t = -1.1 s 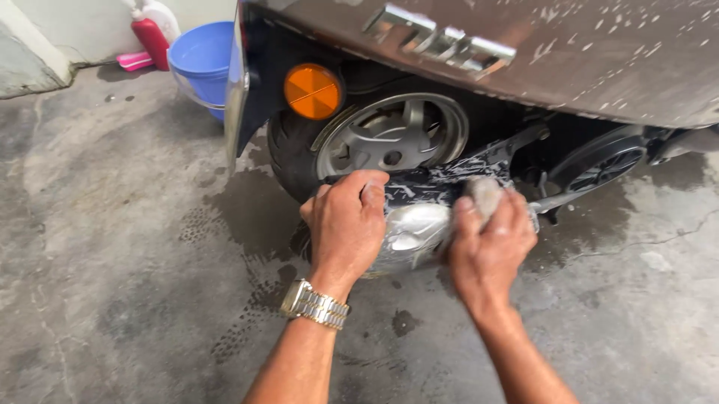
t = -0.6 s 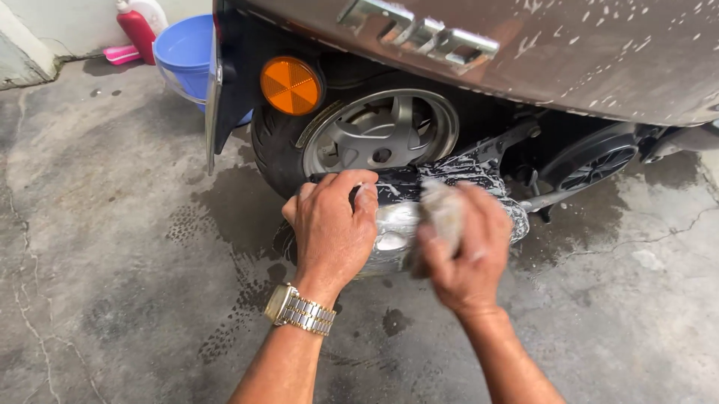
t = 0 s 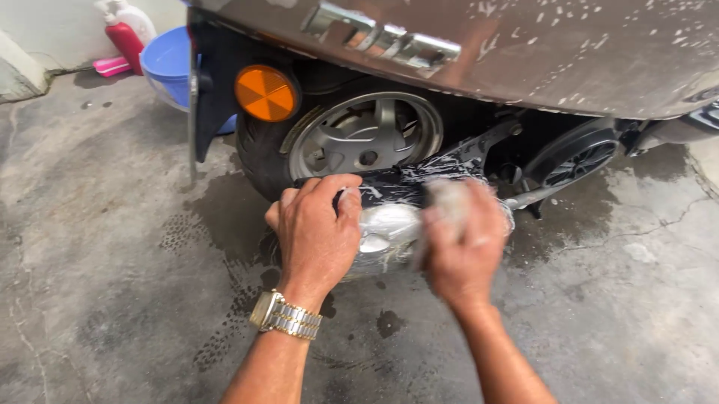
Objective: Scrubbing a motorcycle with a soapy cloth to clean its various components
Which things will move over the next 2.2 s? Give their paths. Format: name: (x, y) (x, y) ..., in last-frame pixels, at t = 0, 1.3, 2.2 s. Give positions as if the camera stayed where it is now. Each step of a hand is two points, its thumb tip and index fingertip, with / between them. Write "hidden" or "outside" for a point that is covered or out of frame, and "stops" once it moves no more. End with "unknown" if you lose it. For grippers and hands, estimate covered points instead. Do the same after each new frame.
soapy grey cloth: (445, 209) (492, 215) (417, 193)
left hand: (352, 196)/(360, 184) (351, 192)/(362, 185) (330, 175)/(342, 156)
right hand: (433, 218)/(460, 196) (488, 209)/(476, 216) (404, 198)/(424, 170)

